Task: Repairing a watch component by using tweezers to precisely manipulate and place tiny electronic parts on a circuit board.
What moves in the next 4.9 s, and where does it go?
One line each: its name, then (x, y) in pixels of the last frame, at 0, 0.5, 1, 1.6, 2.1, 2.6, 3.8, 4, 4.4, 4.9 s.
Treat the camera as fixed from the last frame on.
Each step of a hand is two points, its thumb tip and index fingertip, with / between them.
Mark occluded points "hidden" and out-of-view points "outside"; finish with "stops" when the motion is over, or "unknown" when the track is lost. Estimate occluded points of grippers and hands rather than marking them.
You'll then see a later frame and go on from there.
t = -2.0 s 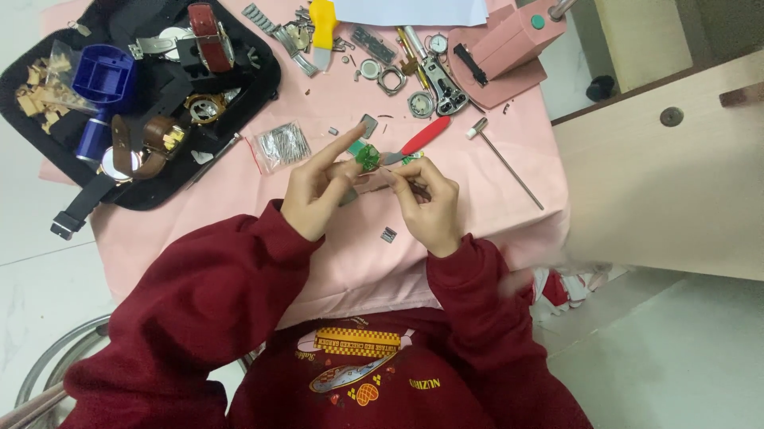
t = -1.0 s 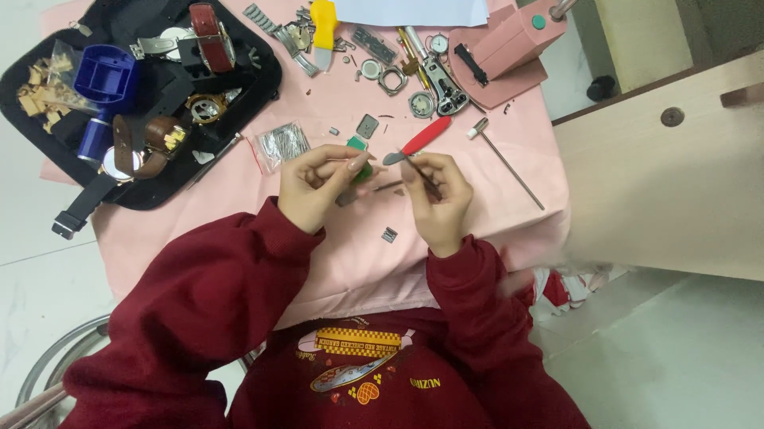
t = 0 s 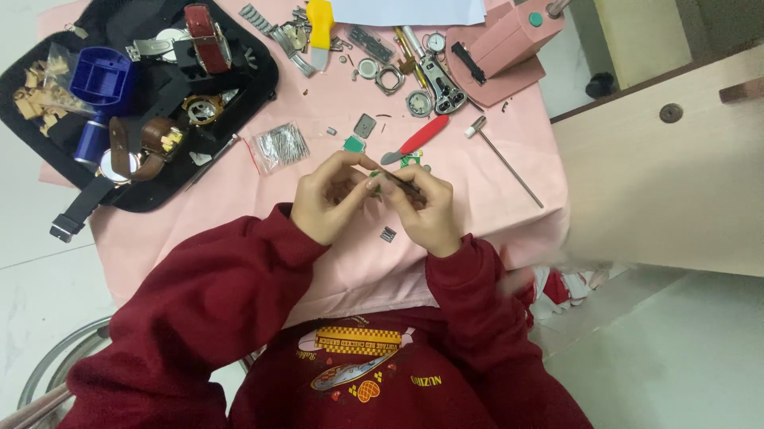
right hand: (381, 179)/(384, 186) (388, 178)/(387, 187) (372, 192)/(381, 192) (372, 191)/(380, 193) (370, 193)/(378, 193) (380, 185)/(378, 190) (388, 180)/(386, 194) (382, 185)/(384, 199) (380, 187)/(381, 199) (390, 177)/(388, 193)

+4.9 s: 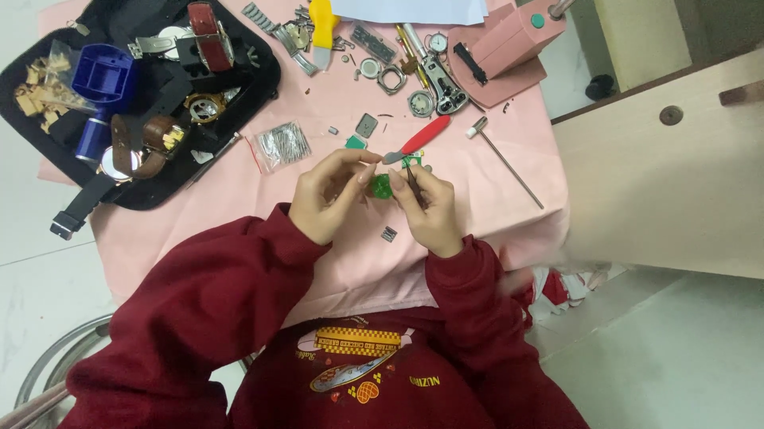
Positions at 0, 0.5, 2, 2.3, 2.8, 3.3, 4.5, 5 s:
left hand: (367, 170)/(378, 156) (379, 195)/(393, 167) (380, 186)/(380, 179) (383, 191)/(380, 181) (379, 186)/(376, 182) (376, 193)/(382, 186) (380, 199)/(382, 205) (376, 193)/(377, 203)
right hand: (391, 176)/(390, 193) (401, 171)/(397, 192) (389, 177)/(384, 191) (395, 176)/(388, 192) (396, 177)/(391, 194) (395, 176)/(391, 194) (401, 174)/(388, 199) (385, 192)/(389, 193)

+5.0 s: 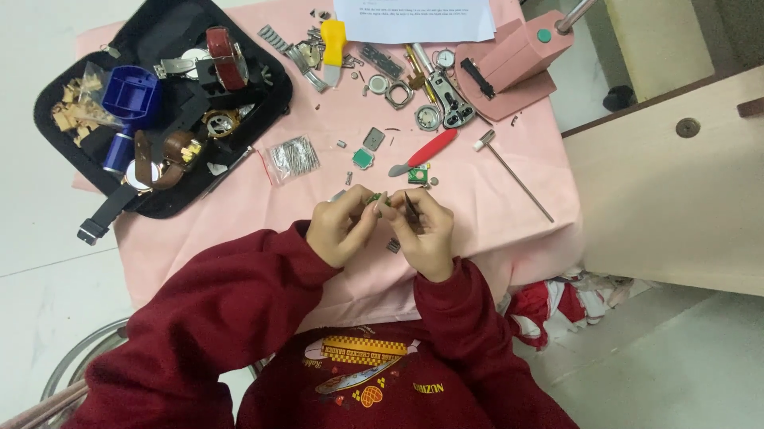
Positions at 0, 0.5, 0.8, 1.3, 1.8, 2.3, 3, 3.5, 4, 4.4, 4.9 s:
left hand: (377, 205)/(378, 214) (372, 202)/(385, 217) (374, 205)/(385, 222) (371, 203)/(379, 233) (376, 212)/(382, 240) (374, 211)/(387, 231) (372, 210)/(391, 213) (377, 214)/(393, 209) (380, 218)/(395, 210) stops
right hand: (385, 204)/(389, 205) (388, 201)/(394, 206) (386, 202)/(392, 210) (383, 209)/(391, 209) (387, 209)/(398, 210) (383, 208)/(397, 206) (387, 203)/(399, 193) (387, 201)/(395, 192) (390, 200)/(396, 192) (387, 202)/(395, 193) (398, 194)/(396, 188)

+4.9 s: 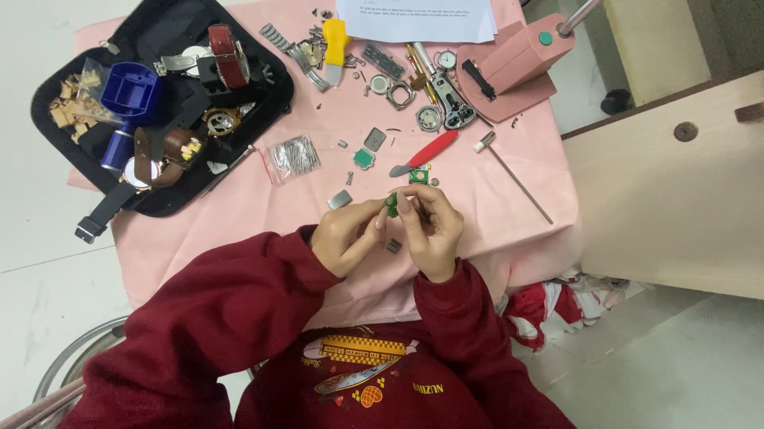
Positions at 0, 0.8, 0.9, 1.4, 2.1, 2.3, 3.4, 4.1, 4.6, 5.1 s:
small green circuit board: (392, 205) (391, 204) (392, 202) (394, 203) (389, 201) (388, 201) (391, 203) (388, 216) (388, 220) (386, 211)
left hand: (386, 221)/(400, 207) (384, 217)/(398, 202) (385, 219)/(397, 203) (384, 218)/(399, 204) (375, 193)/(389, 216) (378, 193)/(391, 220) (377, 201)/(383, 228) (382, 198)/(380, 235) (383, 206)/(384, 230) (377, 195)/(381, 224)
right hand: (401, 194)/(399, 188) (396, 201)/(396, 192) (394, 202)/(396, 193) (387, 205)/(396, 195) (382, 206)/(393, 193) (386, 201)/(395, 192) (386, 206)/(392, 197) (375, 225)/(387, 206) (392, 205)/(394, 203) (383, 218)/(390, 199)

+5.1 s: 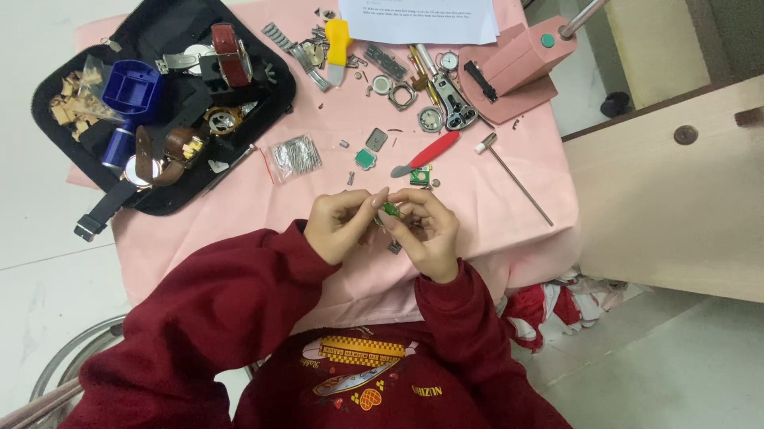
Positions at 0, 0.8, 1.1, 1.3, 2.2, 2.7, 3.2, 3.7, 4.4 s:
right hand: (385, 218)/(391, 200) (385, 214)/(386, 198) (390, 206)/(387, 199) (389, 202)/(384, 197) (379, 220)/(385, 200) (388, 206)/(384, 195) (391, 204)/(391, 196) (387, 208)/(384, 199) (387, 211)/(386, 208)

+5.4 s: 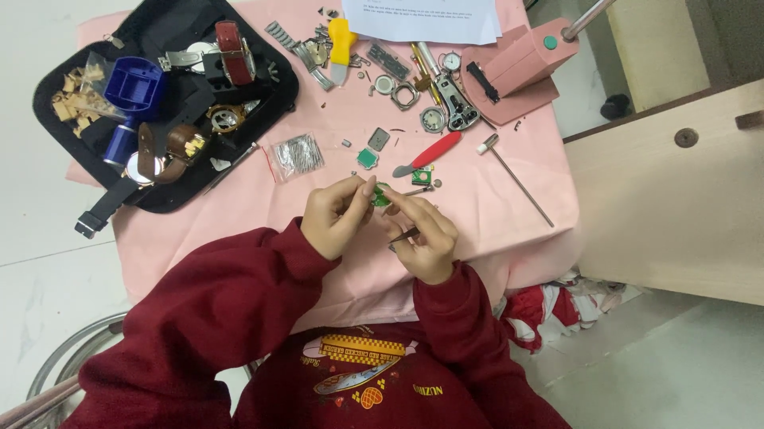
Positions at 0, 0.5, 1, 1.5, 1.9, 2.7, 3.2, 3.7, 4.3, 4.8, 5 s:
right hand: (378, 215)/(384, 190) (374, 221)/(374, 200) (379, 215)/(381, 192) (377, 220)/(381, 196) (375, 216)/(380, 193) (374, 222)/(376, 199) (375, 214)/(380, 190) (369, 228)/(373, 202) (368, 230)/(371, 204) (377, 217)/(385, 190) (376, 220)/(382, 193)

